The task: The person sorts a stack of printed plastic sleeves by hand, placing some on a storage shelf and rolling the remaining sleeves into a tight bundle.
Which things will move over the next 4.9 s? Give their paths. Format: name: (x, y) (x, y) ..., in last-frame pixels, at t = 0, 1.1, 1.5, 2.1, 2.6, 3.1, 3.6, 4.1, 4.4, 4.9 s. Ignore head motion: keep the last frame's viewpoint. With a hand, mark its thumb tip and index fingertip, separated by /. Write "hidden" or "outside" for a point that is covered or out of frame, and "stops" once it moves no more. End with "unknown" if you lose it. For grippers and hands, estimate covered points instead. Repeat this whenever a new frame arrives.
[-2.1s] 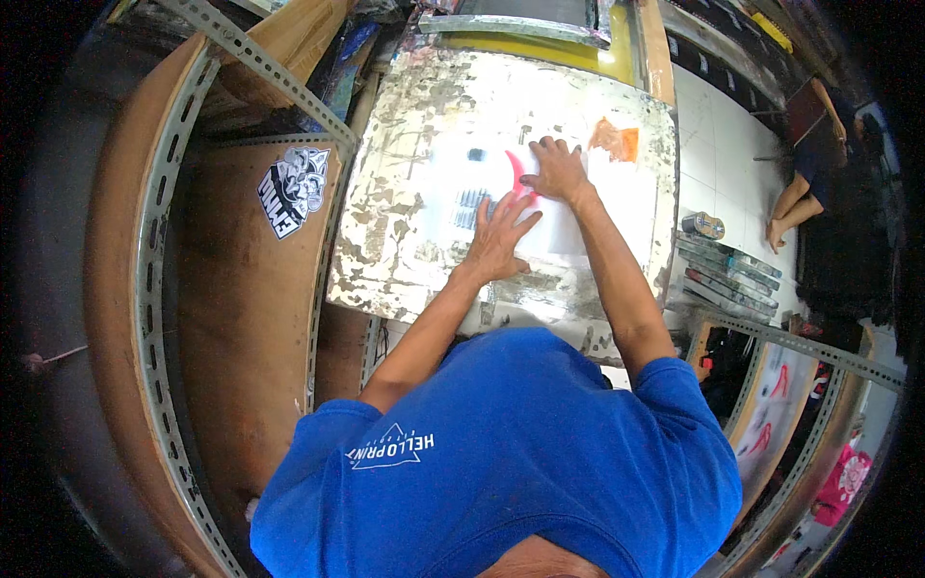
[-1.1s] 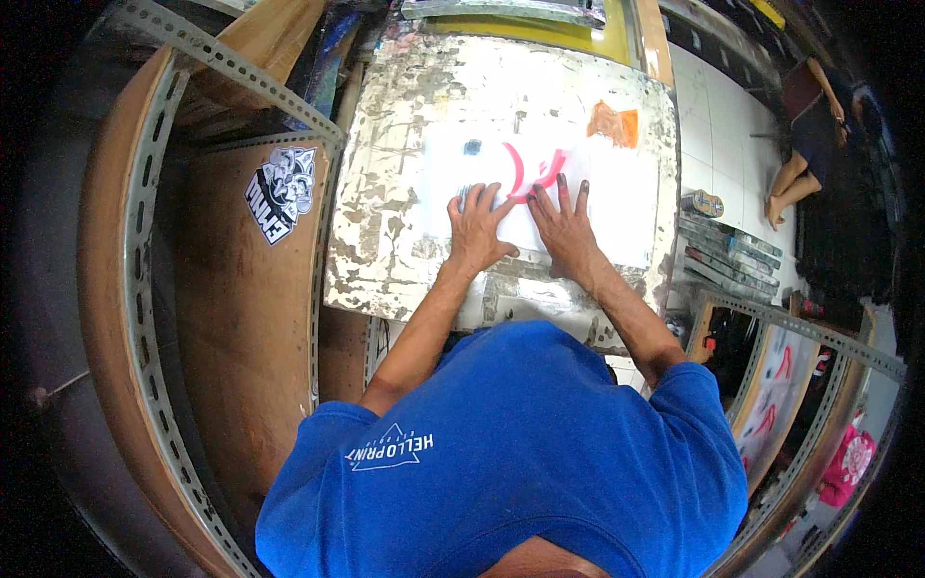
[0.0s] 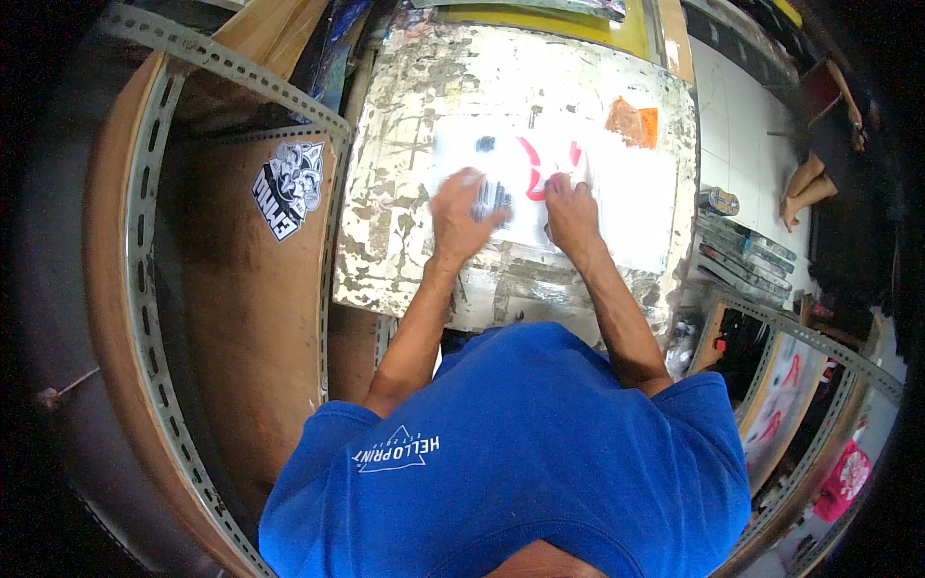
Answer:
stack of printed plastic sleeves: (549, 191) (561, 194) (566, 194) (571, 193) (573, 190) (583, 186) (593, 193) stops
left hand: (506, 217)/(482, 174) (518, 181)/(482, 169) (529, 185)/(475, 151) (509, 175)/(516, 172) (534, 193)/(518, 157) (538, 190)/(503, 145) (540, 187)/(517, 173) (542, 189)/(521, 169) stops
right hand: (557, 206)/(557, 189) (561, 224)/(557, 184) (560, 224)/(557, 185) (559, 213)/(557, 186) (560, 211)/(561, 192) (574, 218)/(573, 196) (635, 198)/(651, 201) (632, 196)/(660, 193) (630, 198)/(650, 185) (622, 197)/(643, 185)

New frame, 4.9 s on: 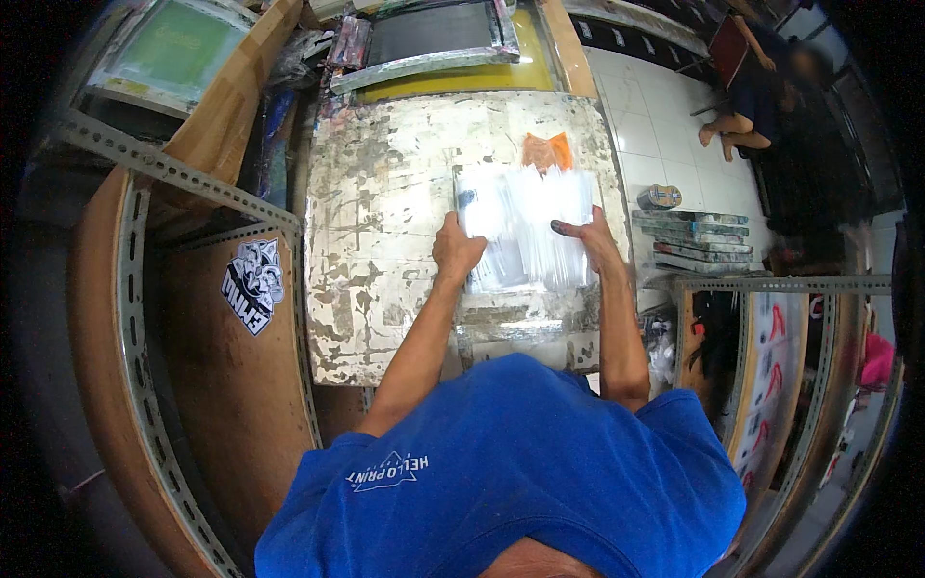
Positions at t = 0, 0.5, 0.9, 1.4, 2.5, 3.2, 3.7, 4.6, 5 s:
stack of printed plastic sleeves: (523, 227) (455, 192) (424, 209) (410, 209) (423, 211) (438, 209) (426, 198) (399, 206) (386, 206)
left hand: (481, 241)/(459, 224) (425, 226)/(399, 217) (428, 256)/(381, 236) (434, 264)/(395, 228) (481, 185)/(448, 136) (450, 162)/(412, 127) (443, 194)/(369, 138) (448, 229)/(368, 233) (433, 225)/(365, 229)
right hand: (552, 226)/(571, 208) (478, 219)/(495, 169) (442, 261)/(463, 189) (414, 267)/(455, 190) (420, 259)/(454, 196) (417, 263)/(459, 194) (416, 256)/(462, 188) (415, 264)/(441, 219) (419, 272)/(429, 231)

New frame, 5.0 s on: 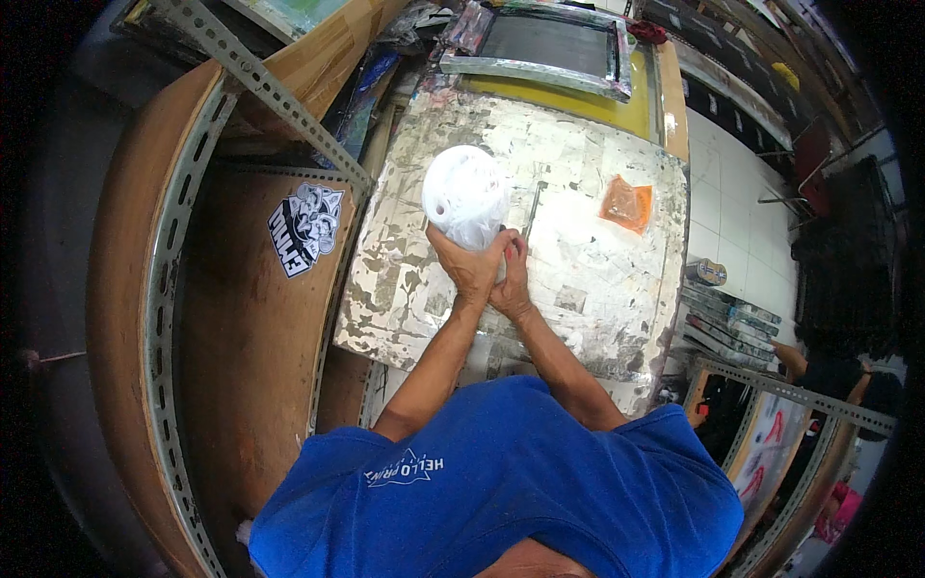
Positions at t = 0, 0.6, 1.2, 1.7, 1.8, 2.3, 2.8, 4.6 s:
bag of orange rubber bands: (626, 204) (626, 204) (626, 204) (626, 204) (626, 204) (612, 200) (595, 206) (590, 222)
left hand: (507, 231)/(439, 211) (500, 220)/(440, 205) (506, 232)/(436, 203) (486, 221)/(440, 203) (489, 221)/(443, 204) (490, 226)/(446, 206) (485, 225)/(443, 205) (477, 219)/(443, 198)
right hand: (475, 270)/(499, 235) (488, 254)/(533, 202) (472, 231)/(502, 193) (624, 213)/(661, 217) (647, 214)/(668, 216) (619, 213)/(634, 217) (606, 216)/(613, 215) (602, 222)/(602, 218)

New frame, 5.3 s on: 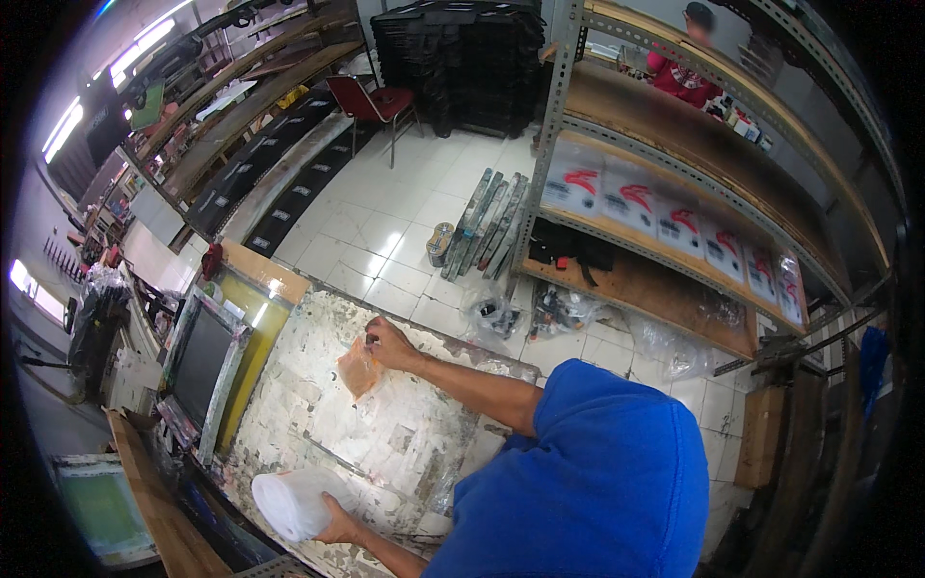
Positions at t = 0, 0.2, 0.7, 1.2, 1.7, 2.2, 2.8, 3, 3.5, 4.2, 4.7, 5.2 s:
stack of printed plastic sleeves: (298, 503) (299, 504) (303, 504) (340, 493) (337, 483) (346, 474) (343, 496) (341, 481) (341, 474) (344, 477) (347, 482) (333, 489)
thin orange rubber band: hidden hidden hidden hidden hidden (319, 516) (343, 524) (359, 528) hidden hidden hidden hidden
left hand: (321, 493)/(296, 514) (325, 496)/(298, 512) (333, 496)/(307, 505) (378, 496)/(337, 503) (369, 492)/(305, 518) (378, 489)/(330, 507) (371, 494)/(330, 508) (367, 485)/(329, 505) (368, 489)/(332, 502) (371, 490)/(334, 504) (371, 491)/(333, 504) (363, 492)/(322, 507)
right hand: (366, 345)/(367, 339) (373, 338)/(377, 334) (377, 320)/(381, 315) (289, 414)/(282, 408) (317, 503)/(313, 505) (313, 517)/(313, 516) (337, 509)/(338, 531) (381, 509)/(379, 529) (335, 442)/(330, 441) (370, 435)/(351, 428) (410, 469)/(394, 478) (341, 426)/(313, 419)

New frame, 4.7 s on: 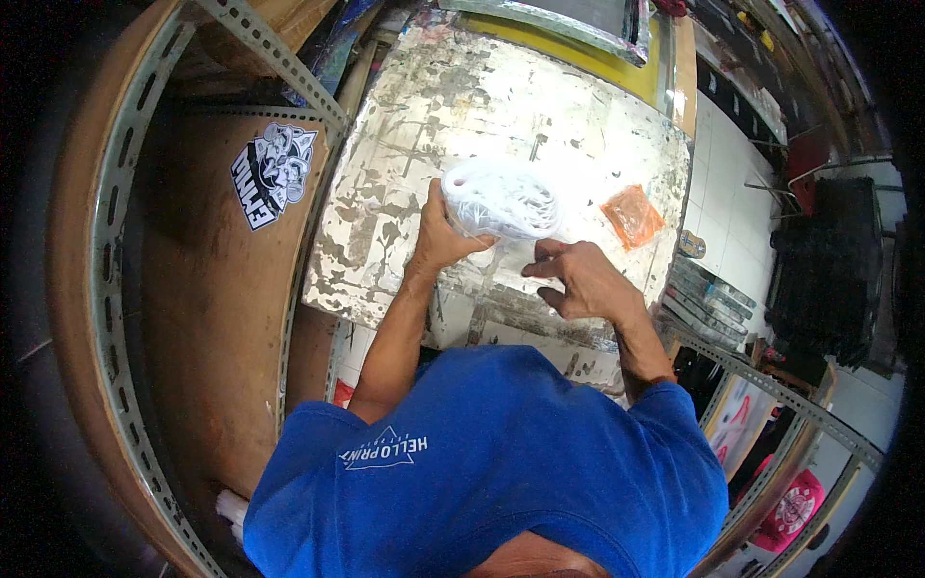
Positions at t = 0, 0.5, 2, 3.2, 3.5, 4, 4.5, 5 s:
stack of printed plastic sleeves: (500, 201) (490, 185) (479, 175) (494, 166) stops
bag of orange rubber bands: (632, 215) (632, 215) (632, 215) (632, 215) (621, 210) (608, 198) (603, 191) (595, 171)
left hand: (495, 233)/(460, 181) (494, 225)/(455, 169) (504, 231)/(471, 165) (513, 201)/(479, 159) (515, 203)/(485, 161) (512, 205)/(483, 164) (501, 200)/(477, 160) (504, 201)/(475, 159)
right hand: (551, 296)/(534, 274) (587, 202)/(576, 156) (474, 210)/(497, 135) (619, 227)/(655, 221) (643, 244)/(644, 235) (630, 220)/(630, 229) (625, 214)/(620, 222) (623, 198)/(629, 199)

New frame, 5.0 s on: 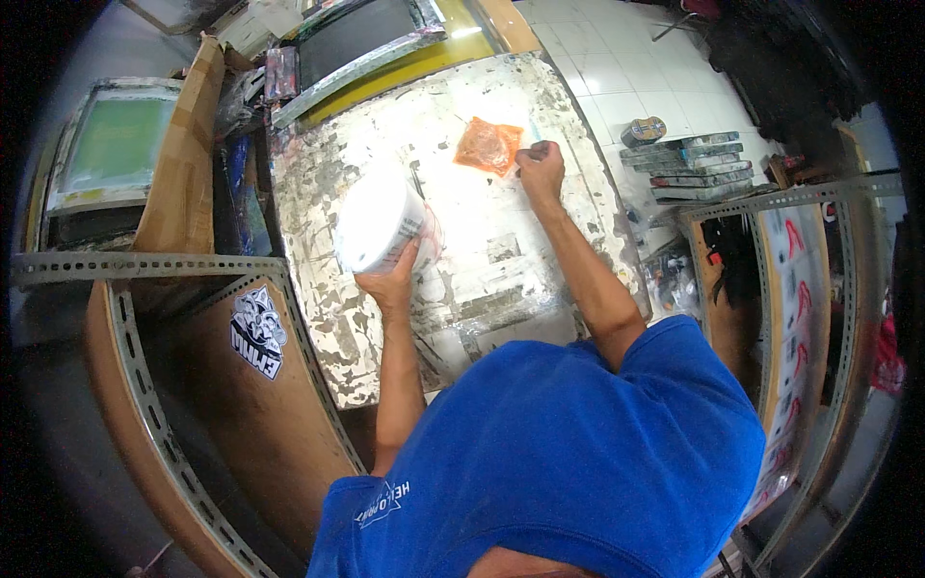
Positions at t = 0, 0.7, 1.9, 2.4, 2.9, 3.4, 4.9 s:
stack of printed plastic sleeves: (383, 223) (384, 223) (382, 226) (388, 228) (383, 235) (400, 212) (402, 209)
bag of orange rubber bands: (488, 147) (478, 146) (546, 302) (558, 309) (564, 314) (580, 301) (582, 265)
left hand: (415, 239)/(371, 226) (414, 240)/(379, 226) (419, 238)/(383, 226) (416, 239)/(385, 227) (420, 239)/(393, 228) (431, 236)/(376, 224) (432, 235)/(377, 224)
right hand: (522, 150)/(531, 146) (506, 147)/(512, 148) (573, 281)/(568, 284) (573, 295)/(571, 277) (593, 310)/(586, 301) (587, 300)/(597, 296) (620, 249)/(616, 244)

